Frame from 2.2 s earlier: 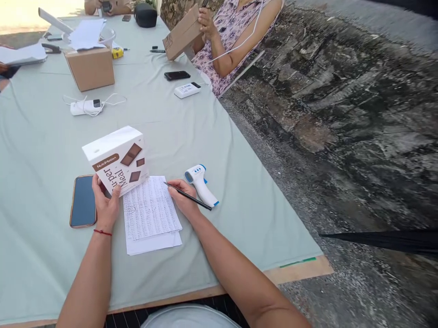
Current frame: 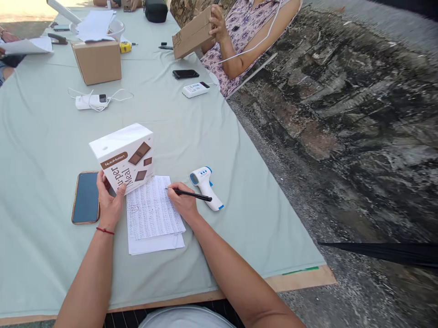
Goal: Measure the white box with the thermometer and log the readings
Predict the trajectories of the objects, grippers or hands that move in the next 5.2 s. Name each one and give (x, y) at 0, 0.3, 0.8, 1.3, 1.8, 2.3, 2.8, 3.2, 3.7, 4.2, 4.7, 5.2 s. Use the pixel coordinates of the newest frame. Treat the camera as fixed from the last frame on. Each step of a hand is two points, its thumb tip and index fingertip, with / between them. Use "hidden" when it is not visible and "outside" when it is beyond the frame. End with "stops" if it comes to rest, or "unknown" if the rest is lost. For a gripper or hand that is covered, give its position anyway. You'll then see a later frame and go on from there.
black pen: (190, 194) (189, 194) (184, 208) (152, 215) (152, 215) (152, 215) (152, 215) (152, 215) (152, 215) (152, 215) (152, 215) (198, 200)
white and blue infrared thermometer: (205, 186) (205, 186) (205, 186) (203, 182) (160, 178) (149, 173) (148, 175) (153, 180) (205, 188) (206, 183) (209, 189) (209, 189)
right hand: (170, 190)/(168, 193) (170, 190)/(169, 193) (171, 192)/(165, 189) (198, 186)/(209, 182) (162, 183)/(160, 190) (149, 175)/(148, 181) (148, 178)/(145, 180) (153, 184)/(152, 188) (199, 191)/(195, 195) (200, 190)/(206, 182) (160, 200)/(150, 196) (178, 197)/(180, 198)

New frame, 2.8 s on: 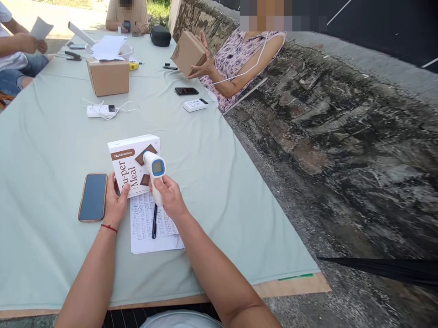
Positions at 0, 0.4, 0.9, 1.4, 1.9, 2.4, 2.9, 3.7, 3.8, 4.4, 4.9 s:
black pen: (155, 218) (155, 218) (155, 218) (155, 218) (155, 218) (199, 202) (193, 191) (188, 192) stops
white and blue infrared thermometer: (155, 175) (160, 178) (205, 189) (206, 189) (209, 194) stops
right hand: (154, 178)/(150, 182) (159, 183)/(156, 189) (200, 193)/(196, 198) (200, 195)/(206, 189) (162, 203)/(153, 198) (180, 200)/(181, 201) (173, 191)/(172, 192) stops

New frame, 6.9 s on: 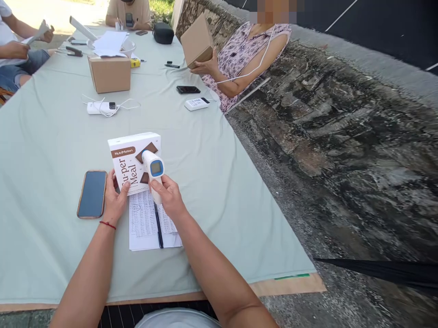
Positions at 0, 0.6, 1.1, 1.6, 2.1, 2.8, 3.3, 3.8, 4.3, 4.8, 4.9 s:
black pen: (158, 224) (158, 224) (158, 224) (158, 224) (158, 224) (161, 223) (196, 188) (192, 188) stops
white and blue infrared thermometer: (154, 173) (154, 173) (158, 180) (192, 192) (196, 188) (205, 194) stops
left hand: (129, 182)/(117, 168) (129, 182)/(118, 168) (131, 184)/(115, 169) (124, 182)/(111, 173) (152, 203)/(152, 193) (149, 203)/(152, 192) (152, 206)/(155, 195) (158, 208)/(160, 196) stops
right hand: (151, 179)/(146, 181) (151, 180)/(147, 180) (154, 192)/(155, 181) (184, 203)/(189, 192) (190, 196)/(196, 189) (155, 211)/(152, 204) (177, 184)/(173, 184) (172, 189)/(171, 188) stops

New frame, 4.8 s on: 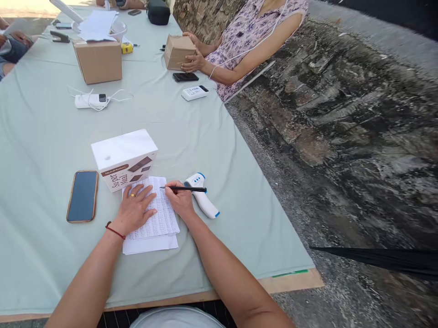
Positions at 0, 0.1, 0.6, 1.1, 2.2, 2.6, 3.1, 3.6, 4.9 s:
black pen: (184, 188) (184, 188) (185, 188) (184, 188) (153, 226) stops
white and blue infrared thermometer: (201, 193) (201, 193) (201, 193) (201, 193) (196, 186) (178, 191) (152, 196) (151, 196) (194, 190)
left hand: (154, 209)/(155, 197) (154, 209)/(155, 197) (154, 209)/(156, 196) (154, 209)/(156, 197) (125, 184)/(103, 165) (120, 182)/(103, 170) (121, 182)/(111, 171) (121, 182)/(110, 171) (117, 182)/(95, 166)
right hand: (167, 188)/(165, 189) (166, 188)/(165, 188) (167, 187)/(166, 188) (167, 187)/(166, 188) (186, 194)/(192, 182) (175, 198)/(168, 193) (151, 203)/(153, 181) (149, 204)/(153, 182) (189, 196)/(194, 184)

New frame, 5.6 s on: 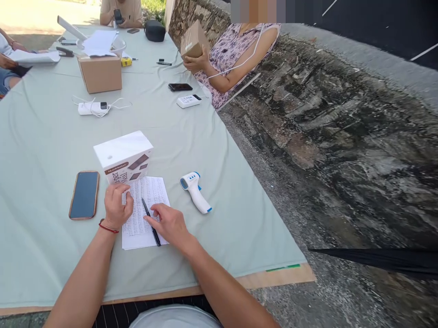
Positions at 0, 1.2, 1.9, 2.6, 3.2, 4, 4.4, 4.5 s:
black pen: (151, 222) (181, 189) (179, 190) (180, 190) (185, 191) (161, 197) (189, 245) (194, 254)
handwritten paper log sheets: (146, 211) (146, 211) (146, 211) (146, 211) (146, 211) (144, 214) (147, 235) (147, 236)
left hand: (128, 193)/(127, 188) (152, 209)/(153, 198) (152, 210)/(152, 197) (151, 210)/(152, 198) (151, 210)/(152, 198) (122, 193)/(125, 183) (140, 257)/(134, 239) (138, 256)/(132, 239)
right hand: (148, 213)/(149, 210) (164, 187)/(162, 187) (164, 188)/(161, 188) (164, 188)/(162, 188) (169, 184)/(166, 184) (152, 192)/(149, 184) (170, 232)/(167, 217) (174, 237)/(172, 223)

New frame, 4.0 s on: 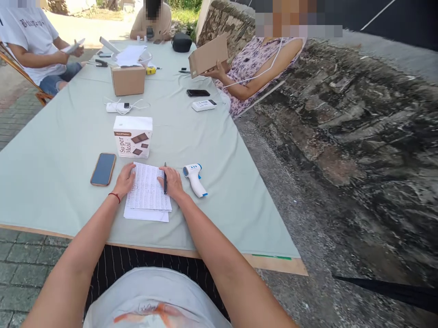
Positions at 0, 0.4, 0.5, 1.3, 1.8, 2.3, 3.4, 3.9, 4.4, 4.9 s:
black pen: (165, 179) (182, 214) (184, 220) (183, 224) (194, 219) (205, 220) (261, 231) (273, 271) (250, 266) (231, 263)
handwritten paper log sheets: (149, 191) (148, 205) (148, 205) (149, 201) (150, 202) (154, 195) (173, 192) (178, 200) (170, 204) (165, 203)
left hand: (133, 174)/(136, 167) (140, 224)/(138, 210) (139, 223)/(136, 210) (134, 208)/(136, 210) (135, 206)/(131, 194) (139, 206)/(127, 189) (141, 211)/(136, 200) (128, 174)/(133, 176) (146, 160)/(146, 161) (147, 152)/(147, 156)
right hand: (159, 177)/(157, 171) (169, 209)/(168, 198) (172, 213)/(172, 203) (170, 213)/(166, 210) (180, 205)/(179, 203) (190, 202)/(190, 201) (240, 202)/(240, 202) (246, 237)/(246, 236) (224, 239)/(230, 238) (212, 242)/(216, 240)

